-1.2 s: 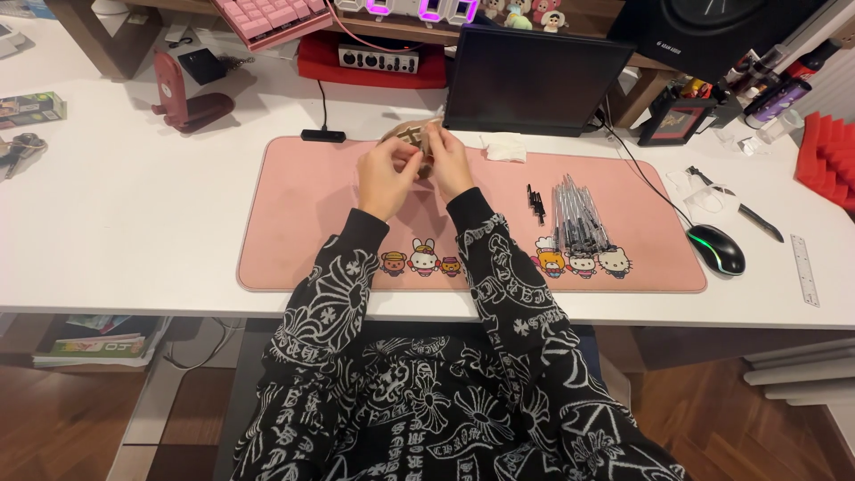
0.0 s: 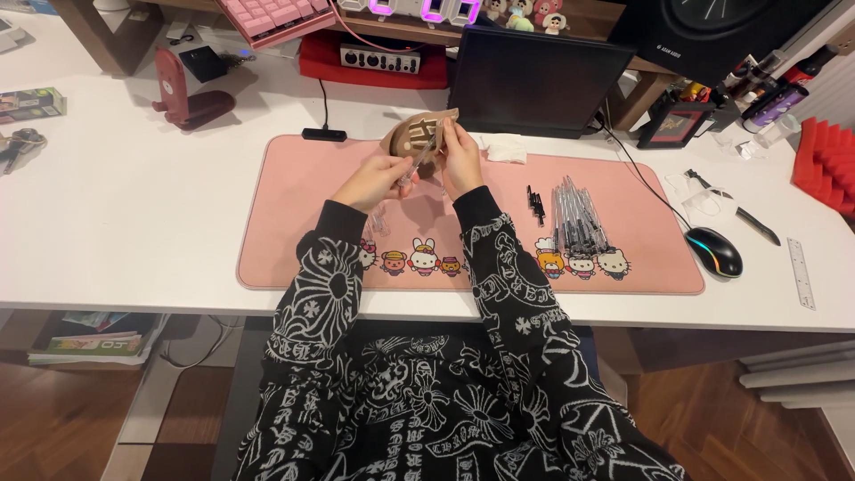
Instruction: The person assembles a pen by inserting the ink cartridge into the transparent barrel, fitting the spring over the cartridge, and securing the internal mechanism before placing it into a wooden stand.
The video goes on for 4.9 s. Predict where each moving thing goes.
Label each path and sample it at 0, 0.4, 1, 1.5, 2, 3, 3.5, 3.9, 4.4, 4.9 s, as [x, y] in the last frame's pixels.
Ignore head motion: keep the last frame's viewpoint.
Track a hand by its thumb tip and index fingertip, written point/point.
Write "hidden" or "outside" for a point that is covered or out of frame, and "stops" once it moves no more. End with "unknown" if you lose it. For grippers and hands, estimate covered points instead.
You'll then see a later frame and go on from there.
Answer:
transparent pen barrel: [405, 180] [404, 176] [412, 150] [392, 135] [396, 132] [416, 130] [410, 154] stops
left hand: [415, 157]/[417, 178] [413, 157]/[411, 173] [408, 151]/[408, 163] [402, 139]/[398, 123] [398, 130]/[399, 142] [410, 146]/[411, 161] [407, 149]/[411, 162] [410, 151]/[414, 165] stops
right hand: [443, 116]/[434, 115] [444, 116]/[436, 115] [444, 118]/[439, 115] [435, 123]/[429, 123] [431, 122]/[426, 124] [418, 131]/[410, 144] [430, 124]/[421, 125] [435, 124]/[430, 123] [441, 123]/[435, 127] [439, 121]/[435, 130]

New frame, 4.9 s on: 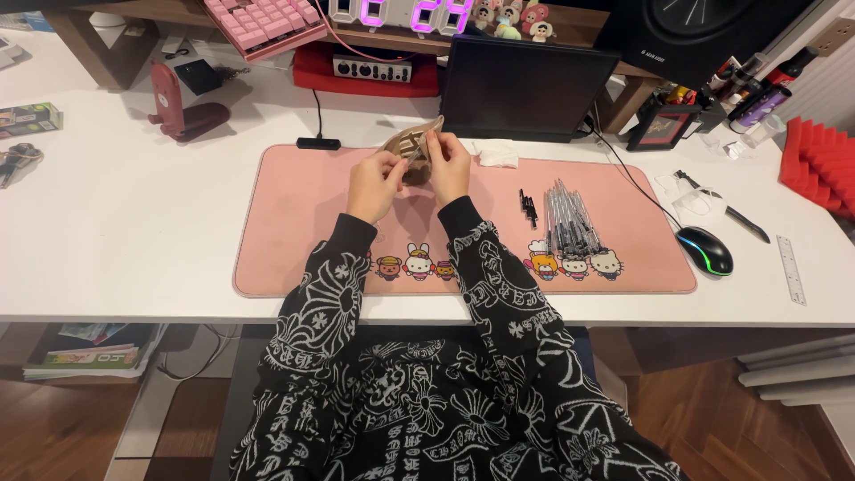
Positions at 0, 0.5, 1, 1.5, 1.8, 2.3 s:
wooden pen stand: [412, 151] [408, 148] [409, 150] [402, 155] [401, 156] [395, 164]
transparent pen barrel: [405, 160] [403, 163] [405, 162] [405, 139] [405, 139] [402, 161]
left hand: [406, 162]/[407, 171] [401, 158]/[408, 170] [404, 159]/[410, 173] [405, 158]/[401, 162] [408, 159]/[396, 163] [413, 119]/[402, 126]
right hand: [430, 130]/[426, 138] [421, 132]/[415, 137] [425, 130]/[418, 135] [407, 141]/[400, 144] stops

